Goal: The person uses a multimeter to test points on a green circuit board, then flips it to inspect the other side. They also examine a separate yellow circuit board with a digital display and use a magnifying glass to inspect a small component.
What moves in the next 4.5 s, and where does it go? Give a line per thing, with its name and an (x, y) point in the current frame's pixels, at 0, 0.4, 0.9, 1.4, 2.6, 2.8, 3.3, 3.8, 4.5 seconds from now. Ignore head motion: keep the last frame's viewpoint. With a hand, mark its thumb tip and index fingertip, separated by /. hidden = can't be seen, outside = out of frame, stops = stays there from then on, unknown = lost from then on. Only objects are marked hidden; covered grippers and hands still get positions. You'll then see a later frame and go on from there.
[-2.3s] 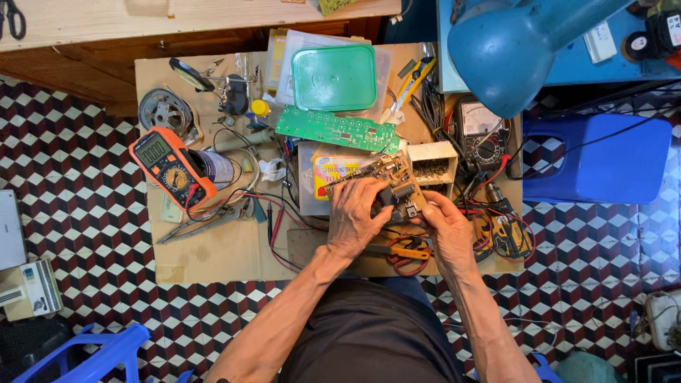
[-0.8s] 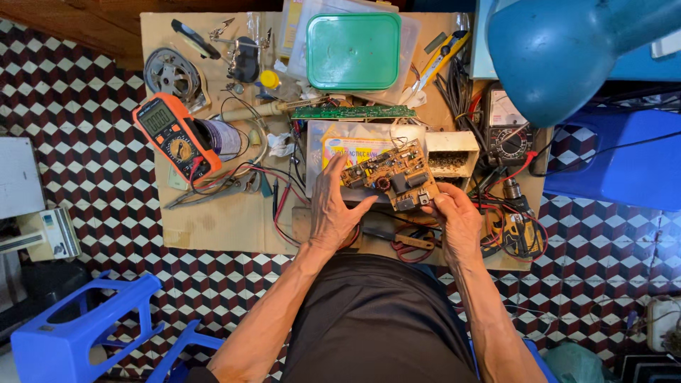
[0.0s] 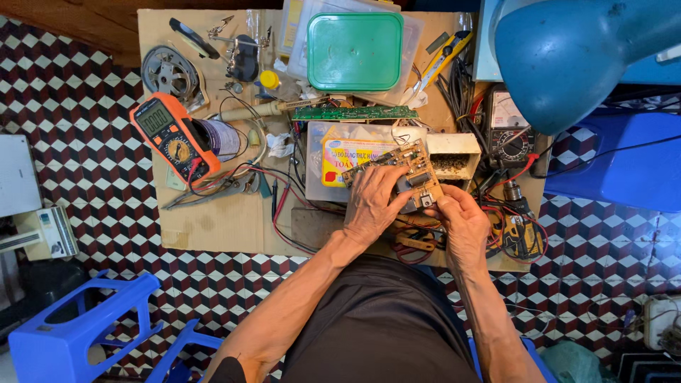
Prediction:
yellow circuit board with green underside: (410, 174) (388, 158) (365, 149) (371, 151) (373, 155) (373, 155) (373, 155) (373, 154) (369, 151)
left hand: (411, 195)/(404, 167) (384, 161)/(383, 144) (338, 148)/(351, 138) (345, 151)/(361, 142) (348, 154)/(360, 148) (351, 156)/(361, 149) stops
right hand: (443, 196)/(438, 186) (451, 183)/(441, 168) (419, 192)/(416, 178) (397, 201)/(401, 180) (395, 207)/(403, 182) (394, 207)/(404, 181) (394, 208)/(404, 180) (390, 202)/(405, 170) (372, 184)/(383, 149)

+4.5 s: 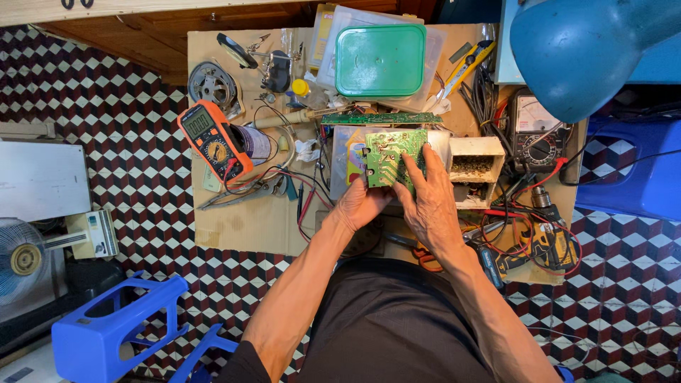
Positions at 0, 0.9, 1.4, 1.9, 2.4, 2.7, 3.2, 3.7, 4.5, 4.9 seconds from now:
yellow circuit board with green underside: (394, 157) (394, 158) (414, 160) (433, 164) (451, 157) (454, 156) (458, 158) stops
left hand: (376, 166)/(387, 159) (374, 165)/(387, 159) (399, 158)/(413, 152) (418, 167)/(430, 149) (427, 166)/(435, 146) (429, 165)/(437, 146) (431, 167)/(438, 150) (434, 167)/(441, 148) (441, 167)/(442, 148) (438, 163)/(439, 149)
right hand: (396, 189)/(407, 155) (391, 192)/(407, 155) (415, 189)/(420, 158) (438, 185)/(442, 158) (457, 179)/(451, 161) (458, 179)/(454, 159) (464, 180)/(460, 166) (471, 181)/(466, 172) (468, 177)/(463, 174) (464, 173)/(459, 170)

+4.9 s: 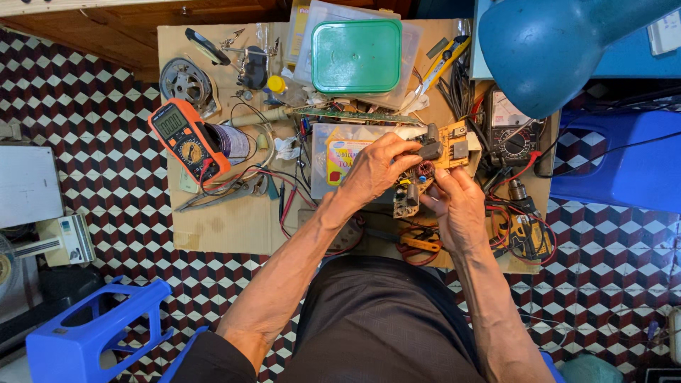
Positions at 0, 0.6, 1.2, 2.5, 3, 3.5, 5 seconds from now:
yellow circuit board with green underside: (436, 160) (431, 160) (426, 163) (423, 154) (422, 158) (430, 156) (421, 171)
left hand: (416, 160)/(417, 147) (411, 160)/(414, 149) (414, 155)/(417, 149) (421, 169)/(403, 151) (426, 173)/(401, 156) (431, 176)/(403, 145) (423, 188)/(400, 158)
right hand: (442, 170)/(436, 167) (439, 168)/(432, 163) (441, 167)/(435, 167) (428, 182)/(423, 166) (426, 186)/(426, 168) (428, 184)/(425, 167) (420, 195)/(416, 180)

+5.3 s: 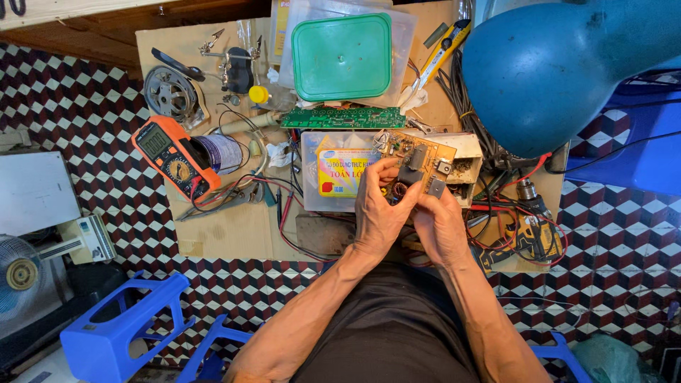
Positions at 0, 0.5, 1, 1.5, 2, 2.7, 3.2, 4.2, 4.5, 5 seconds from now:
yellow circuit board with green underside: (419, 165) (396, 160) (396, 159) (364, 159) (360, 158) (379, 156) stops
left hand: (419, 186)/(392, 160) (395, 173)/(383, 160) (391, 169)/(385, 158) (345, 166)/(358, 159) (340, 165)/(355, 159) (336, 150)/(360, 144) (361, 157)/(363, 149) (366, 162)/(360, 153) stops
right hand: (420, 195)/(414, 176) (397, 201)/(402, 167) (397, 200)/(401, 166) (357, 209)/(365, 170) (360, 210)/(368, 177) (393, 195)/(397, 184) stops

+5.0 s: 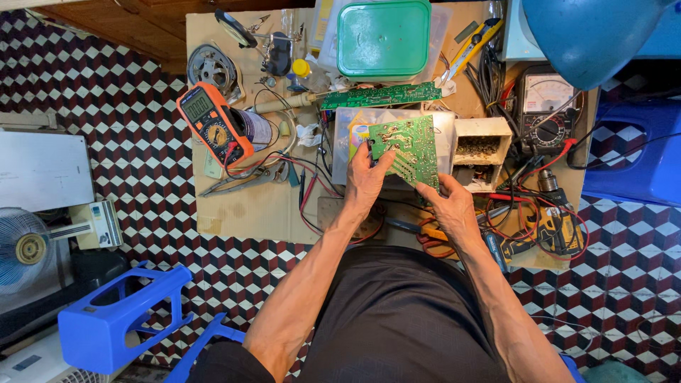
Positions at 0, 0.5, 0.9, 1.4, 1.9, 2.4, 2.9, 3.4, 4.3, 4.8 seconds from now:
yellow circuit board with green underside: (406, 149) (405, 150) (401, 152) (405, 152) (408, 150) (400, 146) (401, 148) (415, 141) (469, 140) (430, 129)
left hand: (392, 154)/(388, 142) (389, 154)/(389, 146) (385, 158)/(385, 151) (388, 157)/(389, 149) (391, 156)/(395, 149) (391, 158)/(393, 152) (393, 161)/(394, 153) (410, 160)/(400, 150) (461, 142)/(471, 102) (432, 122)/(429, 88)
right hand: (420, 186)/(423, 177) (420, 187)/(424, 177) (424, 189)/(432, 176) (428, 191)/(439, 174) (430, 191)/(444, 172) (410, 178)/(411, 151) (408, 179)/(408, 152) (413, 179)/(426, 145) (501, 119)/(480, 110) (455, 111)/(441, 115)

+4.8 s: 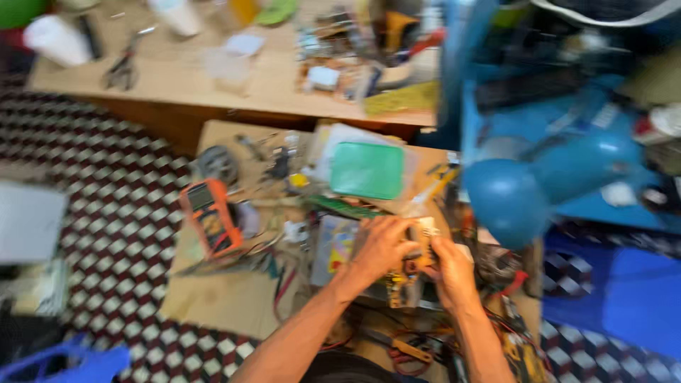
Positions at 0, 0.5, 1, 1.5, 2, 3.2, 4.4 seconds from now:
yellow circuit board with green underside: (415, 250) (410, 251) (409, 266) (399, 270) (391, 289) (422, 249) (434, 276)
magnifying glass on stand with clips: (266, 155) (272, 151) (254, 144) (289, 180) (396, 268) (428, 277) (429, 258)
left hand: (417, 246)/(416, 220) (296, 178)/(276, 172) (270, 140)/(262, 143) (296, 199)/(302, 189) (390, 284)/(386, 265) (407, 296)/(409, 272) (414, 274)/(410, 254)
right hand: (436, 238)/(425, 239) (443, 240)/(437, 237) (445, 257)/(436, 254) (435, 263)/(425, 259) (421, 267)/(412, 262) (446, 266)/(440, 254) (461, 257)/(447, 248)

